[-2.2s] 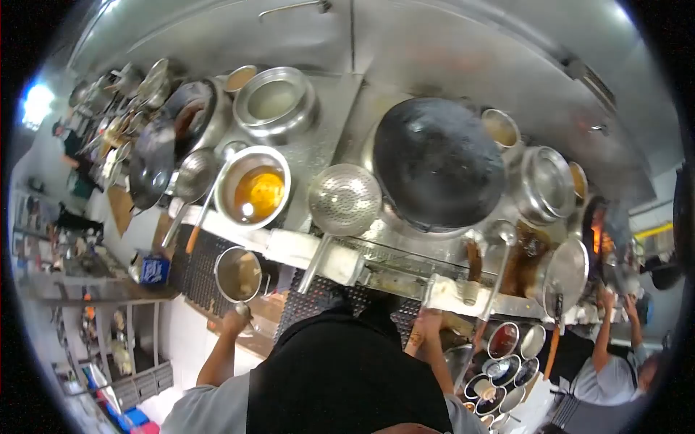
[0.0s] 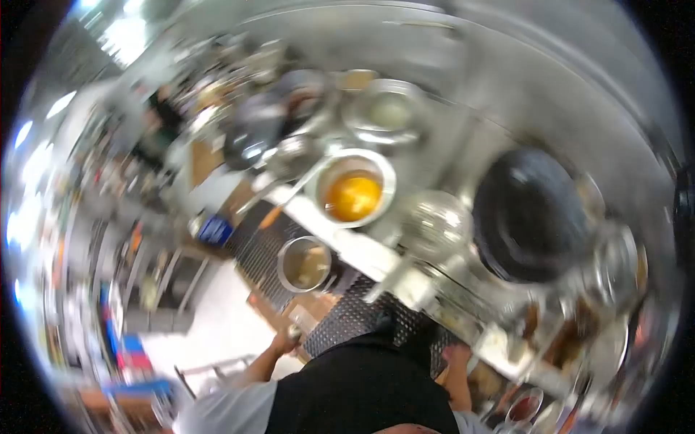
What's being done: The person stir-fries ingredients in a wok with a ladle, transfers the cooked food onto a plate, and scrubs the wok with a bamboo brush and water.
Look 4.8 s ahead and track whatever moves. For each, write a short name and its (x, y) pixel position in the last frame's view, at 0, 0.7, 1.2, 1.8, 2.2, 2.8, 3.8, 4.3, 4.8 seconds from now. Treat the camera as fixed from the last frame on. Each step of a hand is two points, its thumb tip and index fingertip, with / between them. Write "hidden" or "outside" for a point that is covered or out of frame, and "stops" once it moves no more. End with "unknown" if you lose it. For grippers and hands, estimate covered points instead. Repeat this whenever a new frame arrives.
white folded cloth: (294, 332) (330, 429) (333, 426) outside outside outside hidden hidden hidden
left hand: (301, 340)/(294, 332) (339, 424)/(338, 429) (344, 425)/(345, 426) outside/(288, 433) outside outside unknown
right hand: (452, 339)/(450, 338) (365, 306)/(373, 308) (319, 343)/(329, 341) (254, 375)/(262, 371) (248, 370)/(255, 364) (225, 355)/(228, 349) (221, 382)/(225, 378) (226, 373)/(229, 368) (213, 331)/(220, 329)

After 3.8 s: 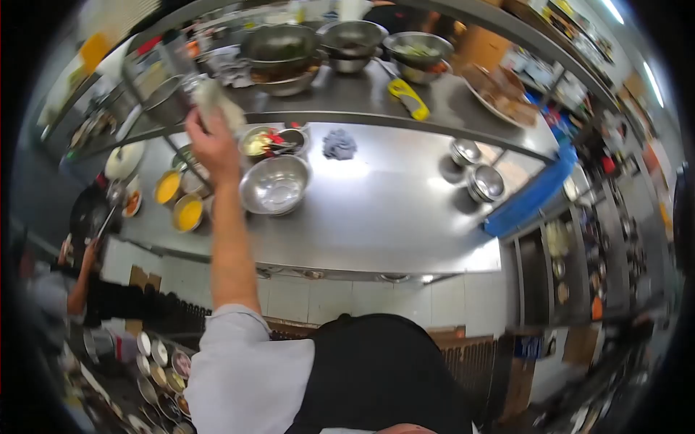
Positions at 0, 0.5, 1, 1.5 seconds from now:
white folded cloth: (217, 104) (250, 95) hidden hidden
left hand: (222, 109)/(207, 109) (276, 132)/(256, 123) (419, 324)/(414, 318) (463, 319)/(452, 316)
right hand: (436, 348)/(434, 350) (436, 360)/(436, 361) (473, 366)/(468, 368) (492, 371)/(487, 374)

